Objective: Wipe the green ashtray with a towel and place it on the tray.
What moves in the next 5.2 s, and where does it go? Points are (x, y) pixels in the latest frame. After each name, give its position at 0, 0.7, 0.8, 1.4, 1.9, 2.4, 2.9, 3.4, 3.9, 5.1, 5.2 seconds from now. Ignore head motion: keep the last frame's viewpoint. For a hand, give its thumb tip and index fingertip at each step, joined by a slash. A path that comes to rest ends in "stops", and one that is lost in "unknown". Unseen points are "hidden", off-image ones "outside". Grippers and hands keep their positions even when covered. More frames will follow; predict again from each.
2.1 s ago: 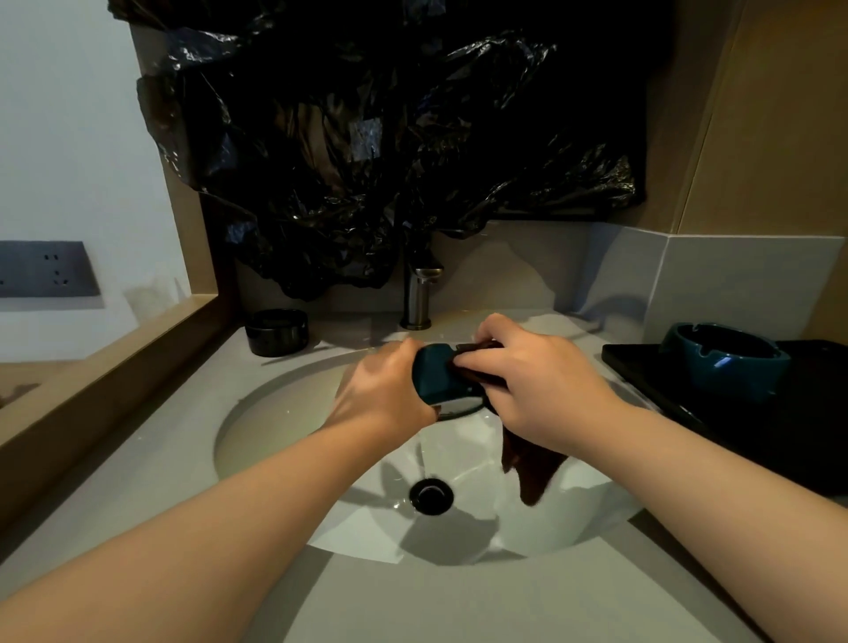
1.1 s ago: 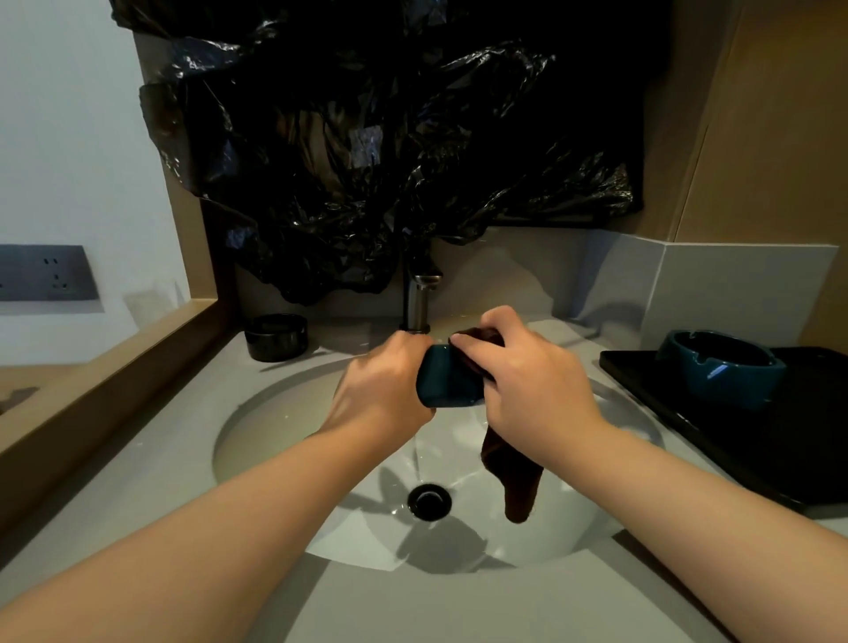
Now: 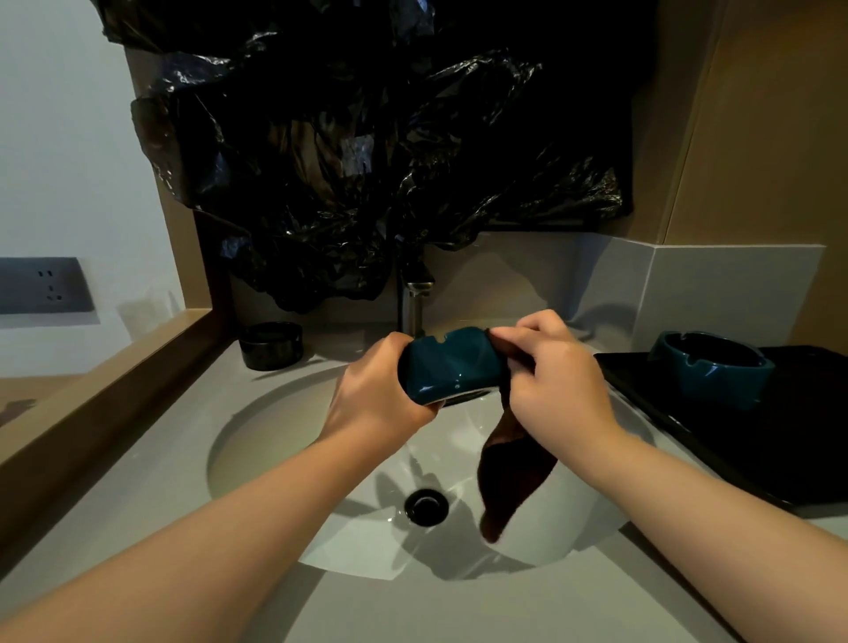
green hexagonal ashtray: (449, 366) (447, 364) (445, 364) (458, 356) (470, 371) (467, 381) (451, 392) (434, 379) (457, 386) (463, 374) (459, 379)
dark brown towel: (511, 464) (512, 454) (511, 456) (594, 458) (588, 457) (583, 458) (503, 448) (483, 450) (534, 452) (581, 465) (590, 464)
left hand: (443, 392)/(425, 344) (452, 393)/(426, 348) (450, 395)/(427, 346) (454, 389)/(427, 346) (459, 421)/(433, 332) (448, 415)/(443, 352) (441, 414)/(437, 362) (445, 395)/(417, 352) (454, 421)/(442, 365) (447, 416)/(434, 355) (456, 425)/(437, 340)
right hand: (510, 347)/(489, 324) (499, 344)/(472, 317) (500, 344)/(471, 320) (497, 411)/(487, 354) (487, 401)/(483, 344) (493, 410)/(481, 342) (462, 361)/(455, 344) (465, 358)/(457, 341) (483, 342)/(473, 333) (484, 391)/(484, 344) (483, 402)/(477, 350)

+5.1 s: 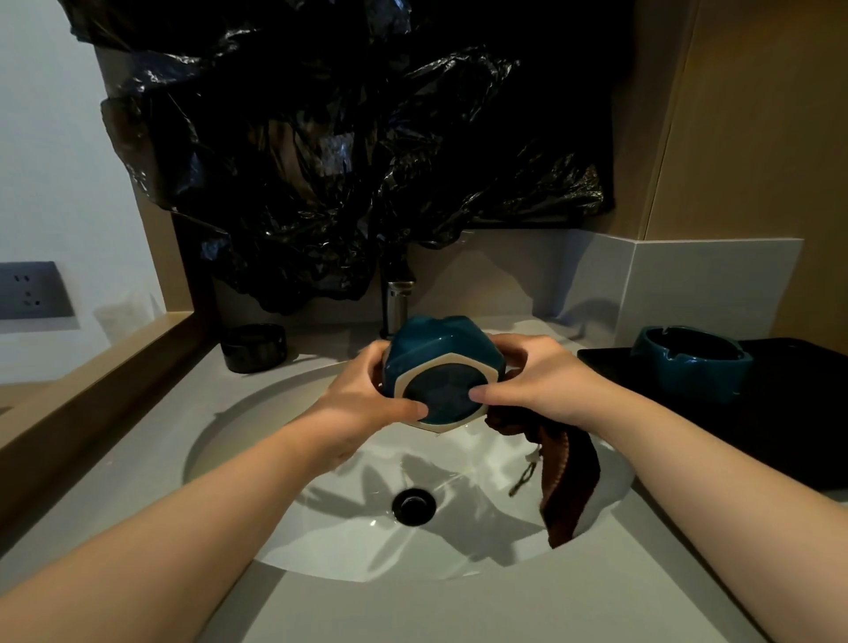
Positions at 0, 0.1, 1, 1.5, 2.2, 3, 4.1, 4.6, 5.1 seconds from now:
green hexagonal ashtray: (444, 373) (440, 378) (431, 393) (424, 399) (430, 380) (449, 359) (447, 388) (440, 392) (422, 400)
dark brown towel: (560, 461) (569, 461) (479, 445) (490, 469) (496, 457) (489, 436) (565, 457) (533, 424) (479, 455)
left hand: (428, 416)/(415, 354) (437, 424)/(418, 340) (426, 417)/(424, 362) (431, 418)/(429, 372) (430, 407)/(415, 358) (444, 398)/(424, 343) (442, 424)/(431, 342) (426, 417)/(420, 357) (428, 416)/(419, 363)
right hand: (463, 389)/(464, 342) (464, 400)/(458, 349) (443, 376)/(435, 357) (424, 373)/(422, 367) (457, 352)/(448, 350) (501, 314)/(489, 313) (469, 415)/(464, 356) (483, 336)/(503, 305) (432, 375)/(413, 355)

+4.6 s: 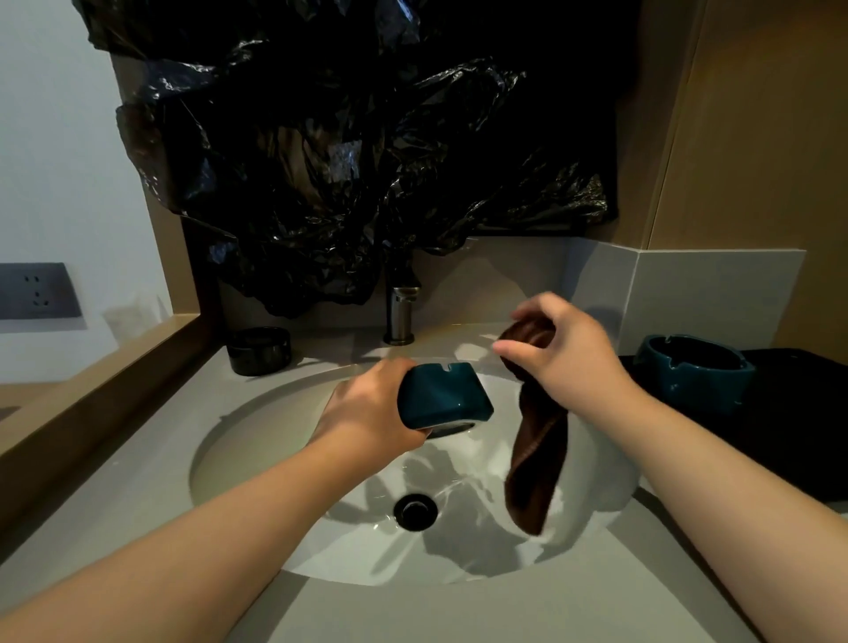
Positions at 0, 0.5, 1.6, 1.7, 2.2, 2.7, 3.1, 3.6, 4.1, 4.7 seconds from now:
green hexagonal ashtray: (444, 398) (426, 405) (447, 368) (447, 367) (441, 382) (455, 389) (452, 412) (459, 438) (449, 405) (428, 392)
dark brown towel: (537, 431) (482, 461) (499, 443) (483, 455) (562, 459) (567, 467) (541, 422) (526, 464) (533, 432) (514, 470)
left hand: (429, 422)/(425, 362) (432, 422)/(423, 368) (446, 403)/(422, 352) (448, 393)/(419, 347) (429, 374)/(422, 375) (434, 371)/(437, 385) (431, 396)/(425, 414) (442, 413)/(436, 431) (432, 388)/(423, 403) (417, 375)/(410, 390)
right hand: (488, 343)/(508, 312) (437, 381)/(418, 360) (498, 323)/(485, 318) (500, 337)/(483, 334) (485, 344)/(478, 393) (478, 378)/(492, 402) (522, 325)/(519, 318) (461, 384)/(446, 376) (488, 355)/(488, 335) (441, 393)/(432, 389)

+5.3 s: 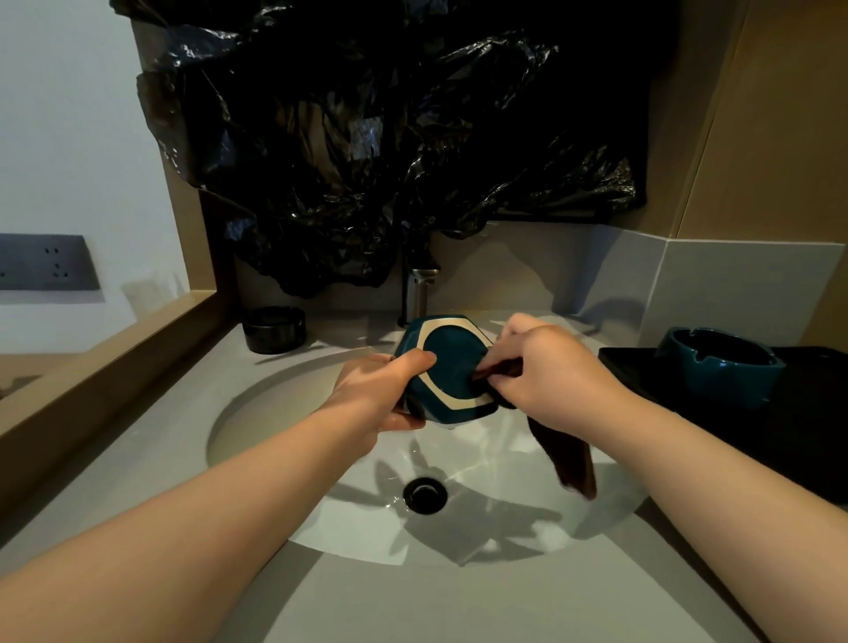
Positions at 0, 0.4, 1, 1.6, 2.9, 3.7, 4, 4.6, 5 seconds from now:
green hexagonal ashtray: (448, 369) (462, 379) (454, 370) (435, 357) (483, 444) (456, 349) (461, 370) (479, 416) (472, 414)
dark brown towel: (564, 451) (520, 425) (537, 427) (539, 476) (586, 474) (529, 451) (576, 440) (553, 433) (542, 435)
left hand: (434, 355)/(426, 364) (447, 365)/(441, 371) (433, 355)/(427, 365) (426, 349)/(419, 361) (457, 409)/(465, 420) (451, 363)/(444, 363) (454, 375)/(439, 373) (470, 410)/(453, 411) (463, 406)/(443, 416)
right hand: (486, 367)/(468, 363) (491, 334)/(475, 327) (503, 347)/(485, 343) (449, 377)/(435, 365) (504, 425)/(502, 434) (485, 351)/(479, 371) (525, 360)/(517, 364) (504, 364)/(484, 363) (509, 369)/(484, 377)

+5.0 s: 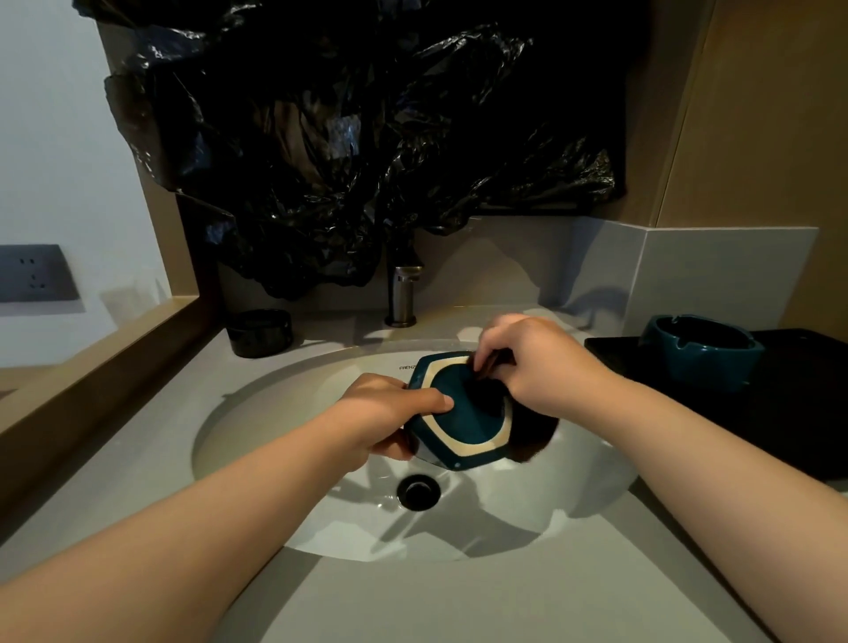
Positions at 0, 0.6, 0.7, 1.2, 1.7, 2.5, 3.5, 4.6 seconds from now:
green hexagonal ashtray: (460, 410) (442, 388) (436, 379) (457, 381) (434, 339) (467, 370) (479, 442) (425, 389)
dark brown towel: (529, 427) (544, 443) (550, 458) (555, 421) (552, 439) (545, 451) (577, 452) (472, 448)
left hand: (450, 401)/(431, 413) (436, 379)/(422, 385) (431, 371)/(416, 375) (446, 377)/(434, 378) (423, 337)/(402, 336) (423, 413)/(438, 342) (449, 380)/(467, 396) (424, 348)/(425, 376)
right hand: (495, 363)/(470, 372) (476, 372)/(456, 360) (472, 381)/(450, 372) (504, 327)/(501, 320) (514, 372)/(504, 363) (479, 331)/(472, 391) (486, 397)/(486, 415) (420, 387)/(409, 370)

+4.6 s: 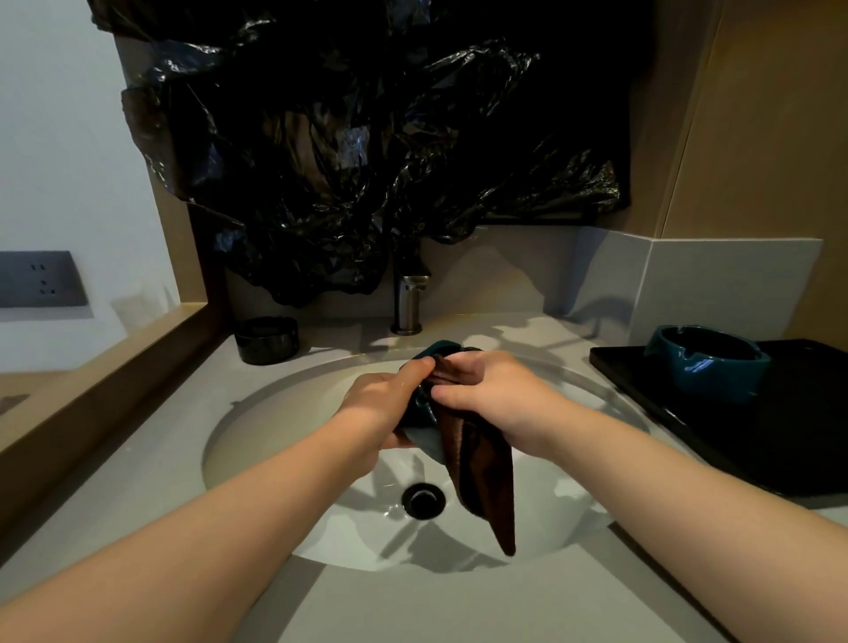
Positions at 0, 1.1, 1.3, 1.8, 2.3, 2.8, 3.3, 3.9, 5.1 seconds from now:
green hexagonal ashtray: (432, 398) (439, 407) (446, 411) (441, 423) (436, 400) (435, 391) (439, 358) (471, 383) (438, 384)
dark brown towel: (480, 457) (525, 470) (465, 400) (448, 407) (484, 487) (549, 455) (518, 445) (571, 446) (469, 467)
left hand: (431, 357)/(432, 385) (432, 358)/(423, 390) (429, 355)/(422, 385) (432, 365)/(424, 393) (430, 348)/(421, 370) (427, 346)/(419, 368) (403, 332)/(412, 348) (439, 368)/(447, 373) (436, 361)/(430, 382)
right hand: (428, 396)/(417, 379) (475, 425)/(456, 442) (490, 388)/(454, 389) (468, 407)/(441, 405) (456, 419)/(469, 433) (479, 386)/(467, 397) (501, 346)/(485, 387) (495, 377)/(501, 384) (445, 403)/(440, 390)

